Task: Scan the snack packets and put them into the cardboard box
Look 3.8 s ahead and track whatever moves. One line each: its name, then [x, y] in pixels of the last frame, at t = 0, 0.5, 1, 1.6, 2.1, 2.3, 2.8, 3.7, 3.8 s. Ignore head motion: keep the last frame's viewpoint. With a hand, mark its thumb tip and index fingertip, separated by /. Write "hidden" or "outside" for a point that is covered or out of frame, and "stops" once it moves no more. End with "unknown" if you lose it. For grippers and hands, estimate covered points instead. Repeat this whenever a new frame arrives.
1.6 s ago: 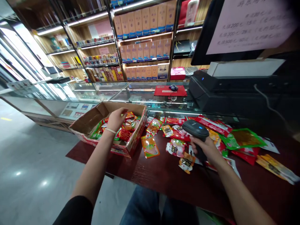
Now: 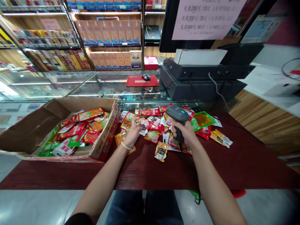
dark gray barcode scanner: [178, 117] [175, 119] [168, 122] [160, 128] [167, 124] [169, 123] [166, 124] [169, 123] [169, 123]
small pink and white snack packet: [142, 126] [136, 126] [137, 122] [136, 121] [142, 120] [135, 111] [76, 121] [74, 129] [74, 129]
left hand: [143, 128]/[141, 119] [136, 122]/[140, 119] [136, 119]/[136, 119] [135, 121]/[132, 120] [140, 118]/[137, 119] [132, 112]/[128, 110] [79, 122]/[81, 116] [137, 149]/[130, 137] [138, 151]/[136, 140]
right hand: [171, 121]/[175, 127] [169, 122]/[172, 128] [162, 127]/[165, 123] [156, 137]/[158, 129] [162, 129]/[166, 131] [163, 128]/[167, 134] [160, 129]/[165, 133] [163, 129]/[168, 134] [163, 129]/[167, 134]

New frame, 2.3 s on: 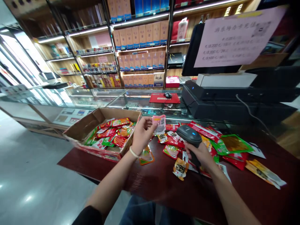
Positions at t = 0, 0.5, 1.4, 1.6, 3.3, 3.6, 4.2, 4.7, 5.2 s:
dark gray barcode scanner: [190, 139] [187, 140] [190, 139] [191, 139] [185, 140] [188, 139] [188, 138] [191, 138] [208, 135]
small pink and white snack packet: [160, 124] [112, 125] [110, 131] stops
flat orange snack packet: [146, 155] [146, 155] [144, 149] [148, 150] [155, 130] [161, 131] [123, 109] [125, 128] [125, 128]
left hand: [158, 124]/[155, 122] [115, 126]/[117, 122] [155, 160]/[150, 147] [156, 162]/[155, 151] [155, 132]/[153, 130] [159, 133]/[158, 130] [122, 115]/[125, 110] [125, 117]/[126, 115] [169, 130]/[170, 127]
right hand: [183, 143]/[188, 150] [180, 143]/[185, 149] [183, 143]/[188, 150] [184, 143]/[188, 149] [180, 145]/[183, 145] [181, 142]/[187, 146] [181, 142]/[187, 150] [185, 140]/[190, 148] [200, 136]/[203, 140]

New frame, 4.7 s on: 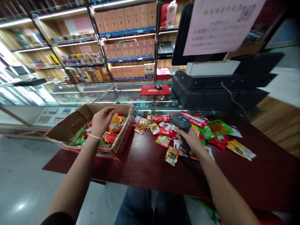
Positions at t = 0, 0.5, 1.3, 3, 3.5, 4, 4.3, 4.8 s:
dark gray barcode scanner: [181, 126] [196, 122] [191, 123] [178, 128] [176, 129] [181, 127] [184, 125] [182, 125]
small pink and white snack packet: [165, 127] [165, 127] [161, 123] [131, 102] [113, 117] [99, 129] stops
left hand: [114, 112]/[116, 109] [160, 121]/[161, 118] [161, 126]/[161, 124] [127, 108]/[125, 104] [110, 121]/[112, 119] [136, 116]/[137, 112] [157, 127]/[157, 123] [158, 133]/[159, 129]
right hand: [176, 129]/[180, 136] [189, 123]/[192, 128] [185, 124]/[187, 128] [172, 132]/[178, 135] [170, 133]/[176, 136] [175, 130]/[180, 132] [178, 128]/[183, 132] [176, 129]/[181, 131]

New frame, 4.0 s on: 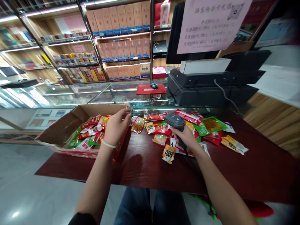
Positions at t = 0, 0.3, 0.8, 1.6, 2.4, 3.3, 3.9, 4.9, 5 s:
dark gray barcode scanner: [176, 125] [179, 123] [177, 123] [169, 128] [171, 127] [174, 126] [185, 121] [183, 122] [181, 122]
small yellow and white snack packet: [150, 128] [151, 127] [152, 127] [148, 122] [146, 121] [110, 123] [109, 128] stops
long red snack packet: [162, 130] [162, 130] [162, 130] [162, 130] [162, 130] [162, 130] [162, 130] [150, 122] [150, 121]
left hand: [131, 115]/[132, 112] [153, 125]/[153, 121] [154, 132]/[156, 128] [144, 123]/[143, 122] [147, 121]/[143, 120] [103, 118]/[107, 113] [160, 127]/[163, 123] [150, 121]/[147, 119] unknown
right hand: [170, 128]/[175, 130] [173, 126]/[178, 130] [171, 127]/[177, 129] [165, 133]/[168, 128] [166, 131]/[170, 131] [168, 129]/[173, 136] [178, 123]/[182, 127] [177, 124]/[180, 128] [176, 124]/[180, 129]

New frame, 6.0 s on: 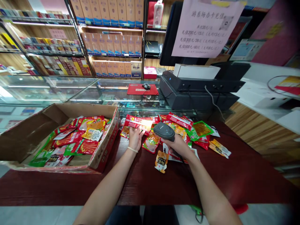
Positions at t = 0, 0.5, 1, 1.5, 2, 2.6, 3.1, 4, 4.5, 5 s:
dark gray barcode scanner: [165, 134] [169, 130] [176, 130] [172, 130] [184, 125] [185, 124] [178, 127] [164, 133] [171, 131] [169, 132]
long red snack packet: [138, 123] [143, 122] [111, 104] [89, 134] [83, 140] stops
long red snack packet: [151, 120] [151, 120] [151, 120] [151, 120] [151, 120] [153, 120] [137, 123] [135, 123] [144, 115] [85, 121]
left hand: [141, 126]/[136, 126] [146, 125]/[141, 124] [103, 112]/[107, 105] [91, 124]/[96, 118] [152, 127]/[156, 121] [150, 124]/[154, 121] [136, 122]/[136, 122] [140, 126]/[136, 125] [140, 121]/[140, 116] [77, 127]/[82, 116]
right hand: [161, 140]/[163, 136] [164, 135]/[168, 136] [169, 133]/[171, 135] [166, 134]/[169, 138] [177, 128]/[179, 131] [178, 127]/[180, 131] [172, 130]/[173, 132] [160, 139]/[161, 136] [166, 133]/[170, 137] [163, 135]/[168, 142]

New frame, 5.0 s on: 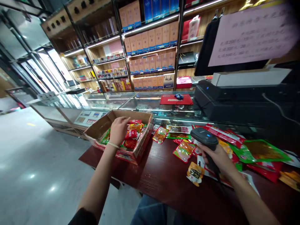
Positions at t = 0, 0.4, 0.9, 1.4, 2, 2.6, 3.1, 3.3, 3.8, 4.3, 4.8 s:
dark gray barcode scanner: [205, 142] [204, 142] [215, 140] [221, 138] [216, 139] [202, 141] [204, 141] [208, 141] [208, 141] [208, 141] [228, 140]
long red snack packet: [133, 122] [132, 129] stops
orange snack packet with red and green edges: [185, 151] [185, 151] [185, 151] [188, 148] [175, 133] [174, 132] [175, 132] [178, 130] [142, 112] [138, 127] [138, 127]
left hand: [128, 126]/[131, 119] [130, 127]/[133, 122] [180, 138]/[181, 134] [195, 158]/[189, 147] [173, 131]/[172, 131] [178, 137]/[173, 131] [179, 136]/[174, 134] [178, 133]/[176, 132] [137, 117]/[140, 113] [136, 121]/[138, 119] [193, 151]/[194, 148]
right hand: [197, 144]/[203, 153] [197, 144]/[203, 152] [208, 141]/[211, 146] [213, 139]/[216, 145] [208, 140]/[212, 146] [195, 145]/[200, 146] [198, 144]/[203, 146] [201, 142]/[206, 148] [200, 143]/[204, 149] [200, 143]/[205, 150] [220, 141]/[224, 147]

